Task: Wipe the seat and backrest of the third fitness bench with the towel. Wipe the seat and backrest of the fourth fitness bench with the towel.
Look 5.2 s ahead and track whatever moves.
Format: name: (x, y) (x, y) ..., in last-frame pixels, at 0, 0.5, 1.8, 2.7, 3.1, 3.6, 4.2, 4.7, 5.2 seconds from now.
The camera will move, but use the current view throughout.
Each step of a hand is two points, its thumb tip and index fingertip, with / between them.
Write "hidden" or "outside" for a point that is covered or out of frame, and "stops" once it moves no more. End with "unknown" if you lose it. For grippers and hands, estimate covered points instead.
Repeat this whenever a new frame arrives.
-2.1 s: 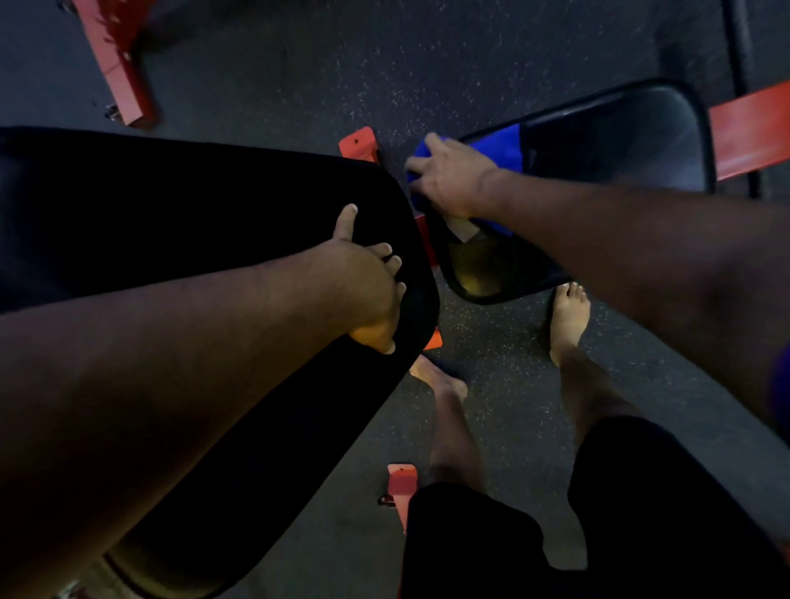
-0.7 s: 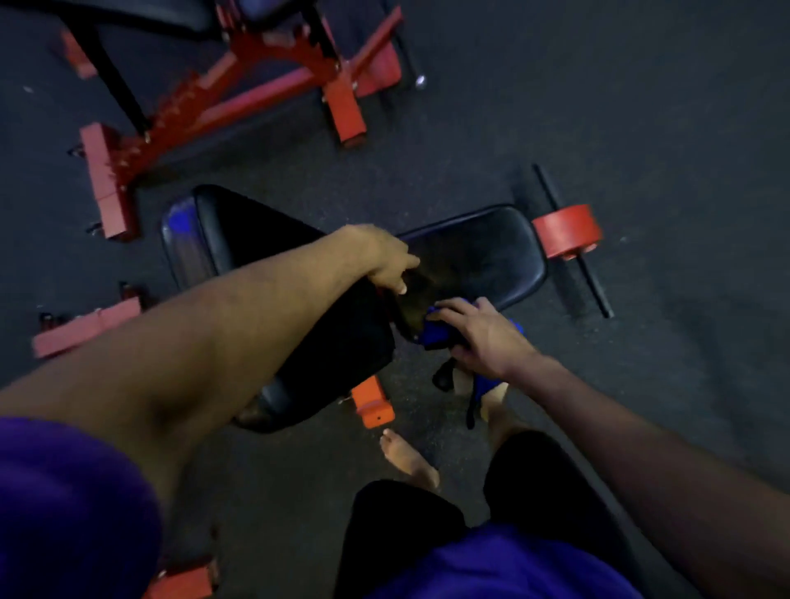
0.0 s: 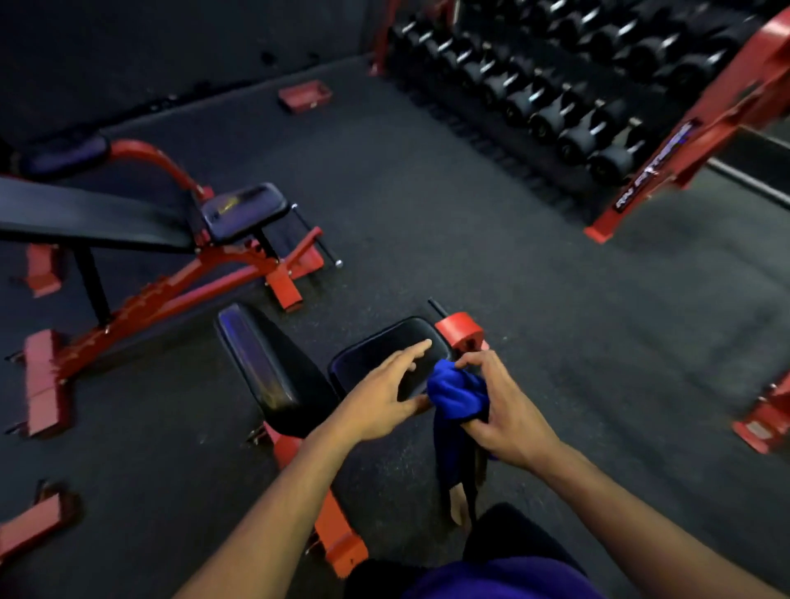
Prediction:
blue towel: (457, 408) (614, 408) (596, 222) (592, 126) (510, 91) (443, 64) (352, 52) (278, 50) (216, 51)
left hand: (434, 401)/(437, 349) (571, 381)/(580, 359) (560, 220)/(567, 212) (558, 129)/(564, 120) (483, 101)/(486, 87) (415, 83)/(405, 77) (348, 90)/(323, 90) (266, 95)/(237, 96) (205, 99)/(173, 100)
right hand: (461, 411)/(457, 371) (634, 394)/(620, 366) (625, 210)/(616, 202) (601, 118)/(600, 113) (515, 82)/(512, 79) (434, 51)/(434, 50) (331, 36)/(331, 40) (261, 37)/(265, 41) (192, 35)/(196, 38)

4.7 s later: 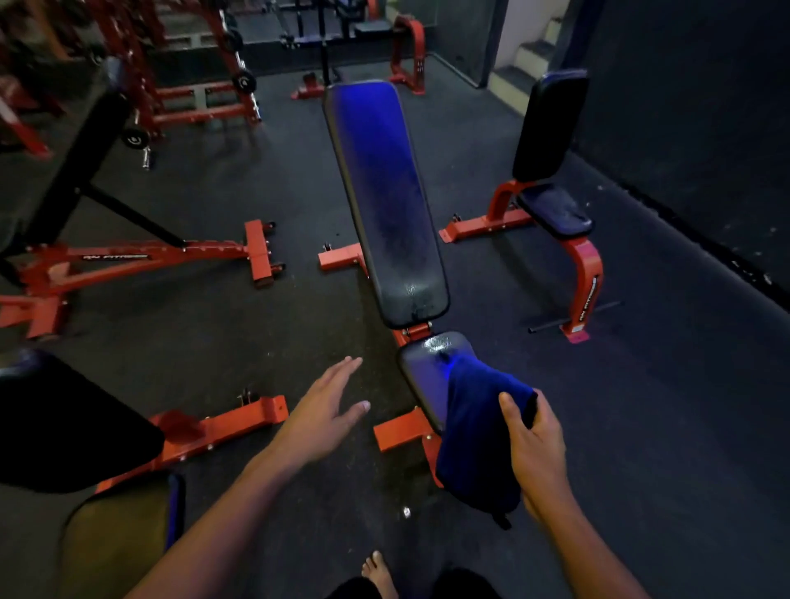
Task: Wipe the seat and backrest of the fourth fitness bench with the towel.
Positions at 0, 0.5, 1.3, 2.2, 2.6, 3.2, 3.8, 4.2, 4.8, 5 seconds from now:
blue towel: (481, 430) (478, 318) (409, 180) (432, 140) (415, 154) (413, 166) (392, 94) (410, 152) (396, 106) (410, 150)
left hand: (364, 403)/(357, 357) (366, 314)/(356, 279) (330, 179)/(327, 161) (377, 120)/(378, 102) (381, 127)/(383, 107) stops
right hand: (505, 395)/(500, 402) (494, 281)/(492, 287) (425, 155)/(425, 159) (444, 121)/(446, 124) (414, 143)/(417, 144) (409, 153)/(413, 166) (388, 82)/(388, 82) (407, 152)/(409, 143) (394, 99)/(397, 94) (407, 148)/(411, 141)

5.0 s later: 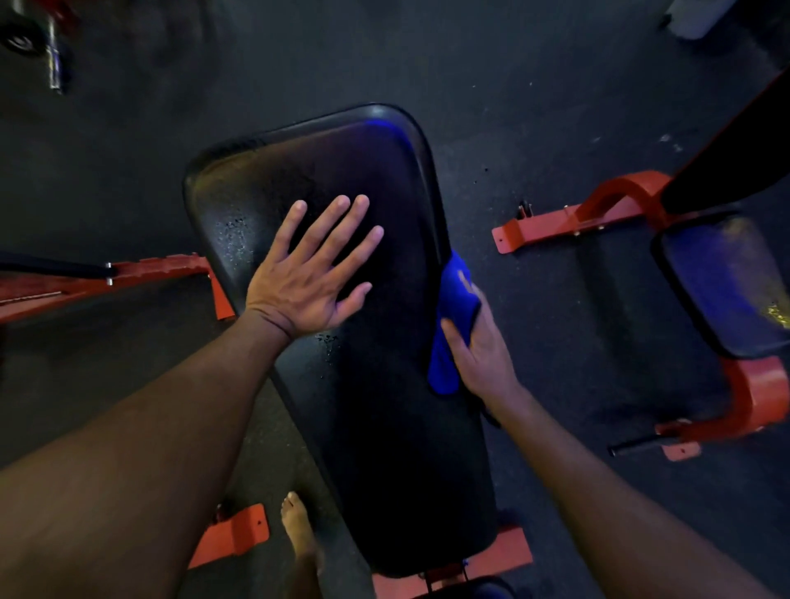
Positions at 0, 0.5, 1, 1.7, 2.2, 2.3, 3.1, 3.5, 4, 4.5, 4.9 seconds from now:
blue towel: (452, 321) (423, 195) (413, 108) (276, 116) (277, 102) (255, 110) (254, 98) (345, 327) (364, 267) (331, 297) (268, 271)
left hand: (365, 275)/(370, 219) (361, 275)/(367, 221) (297, 323)/(299, 269) (288, 320)/(305, 272) (288, 321)/(309, 272) (288, 321)/(309, 272) (285, 334)/(309, 289) (209, 335)/(241, 298) (215, 113)/(248, 75) (267, 138)/(318, 121) (256, 145)/(315, 125)
right hand: (445, 318)/(457, 280) (424, 170)/(443, 134) (399, 100)/(395, 58) (279, 123)/(287, 100) (190, 151)/(206, 124) (176, 171)/(182, 141) (209, 103)/(236, 89) (384, 291)/(387, 273) (427, 241)/(424, 238) (385, 295)/(362, 282) (278, 282)/(292, 261)

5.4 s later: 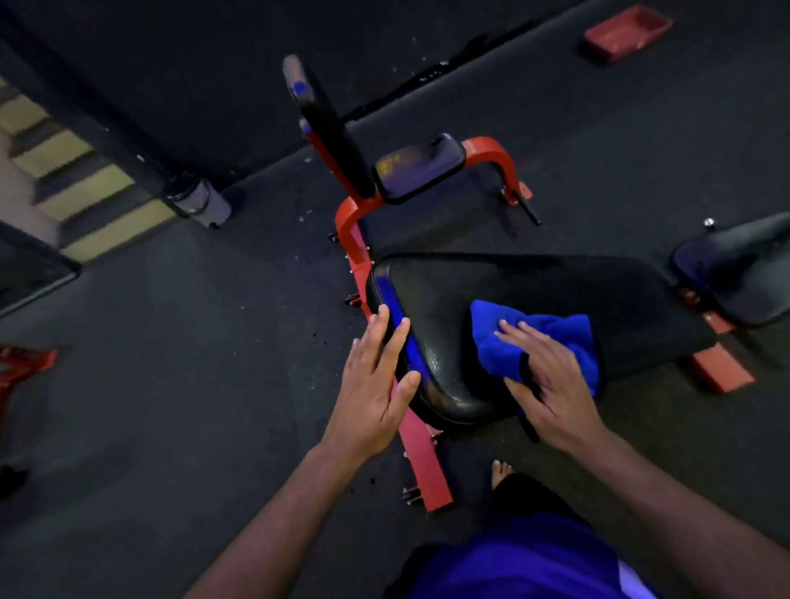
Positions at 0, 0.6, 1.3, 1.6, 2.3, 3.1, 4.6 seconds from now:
blue towel: (533, 346) (531, 448) (434, 414) (507, 410) (469, 422) (443, 435) (547, 354)
left hand: (414, 368)/(403, 322) (426, 367)/(450, 323) (419, 360)/(465, 326) (431, 361)/(477, 339) (433, 357)/(474, 332) (430, 356)/(468, 333) (417, 300)/(445, 287)
right hand: (503, 375)/(497, 330) (546, 436)/(531, 423) (460, 403)/(499, 396) (530, 392)/(540, 381) (483, 409)/(523, 406) (473, 420)/(501, 408) (546, 342)/(559, 327)

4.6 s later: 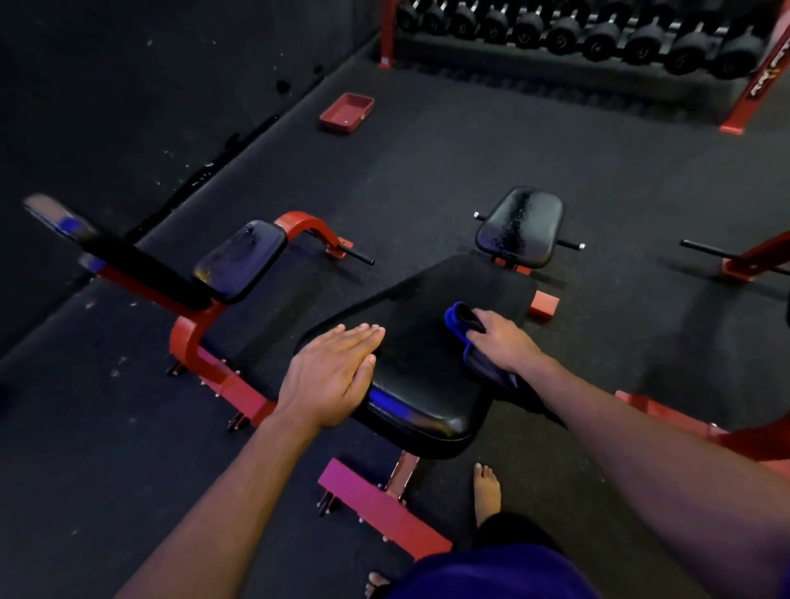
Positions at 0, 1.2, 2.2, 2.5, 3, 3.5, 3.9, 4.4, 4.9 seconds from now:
blue towel: (475, 343) (451, 395) (388, 313) (419, 340) (414, 296) (394, 295) (454, 302) (439, 278) (446, 286)
left hand: (367, 355)/(378, 332) (361, 362)/(375, 336) (305, 364)/(279, 341) (305, 360)/(282, 338) (306, 361)/(281, 338) (327, 352)/(298, 323) (421, 336)/(400, 312) (418, 340)/(399, 327) (416, 336)/(398, 323)
right hand: (471, 334)/(469, 319) (442, 402)/(430, 367) (362, 326)/(347, 302) (406, 379)/(360, 349) (413, 315)/(386, 295) (420, 295)/(378, 281) (455, 307)/(426, 289) (433, 283)/(421, 269) (439, 297)/(421, 281)

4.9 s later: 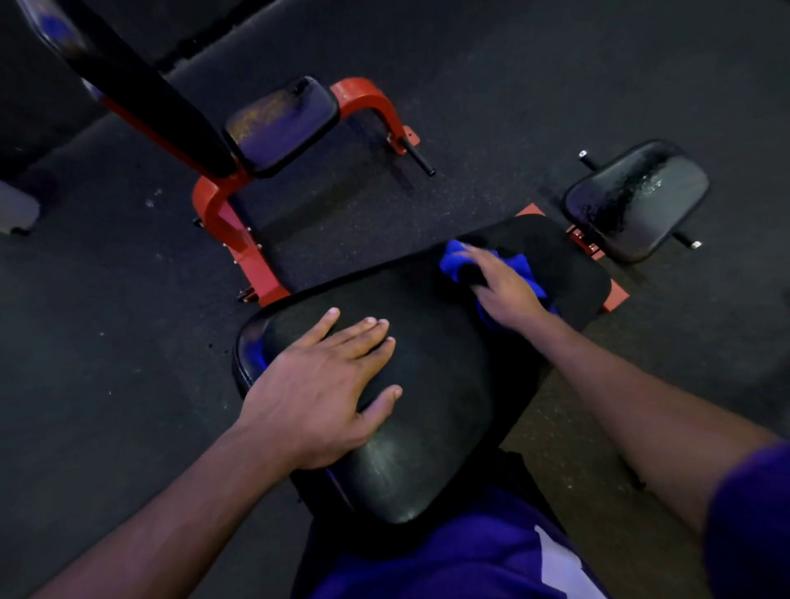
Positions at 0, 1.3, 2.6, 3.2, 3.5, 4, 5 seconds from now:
blue towel: (489, 274) (540, 491) (532, 394) (590, 420) (611, 398) (586, 319) (607, 315)
left hand: (397, 385)/(391, 335) (425, 416)/(428, 349) (514, 413)/(512, 355) (535, 406)/(501, 356) (562, 323)/(558, 288) (564, 312)/(555, 283) (567, 314)/(559, 283)
right hand: (474, 286)/(461, 255) (565, 461)/(575, 435) (537, 384)/(562, 363) (606, 403)/(609, 381) (632, 379)/(638, 371) (597, 300)/(610, 296) (614, 300)/(619, 294)

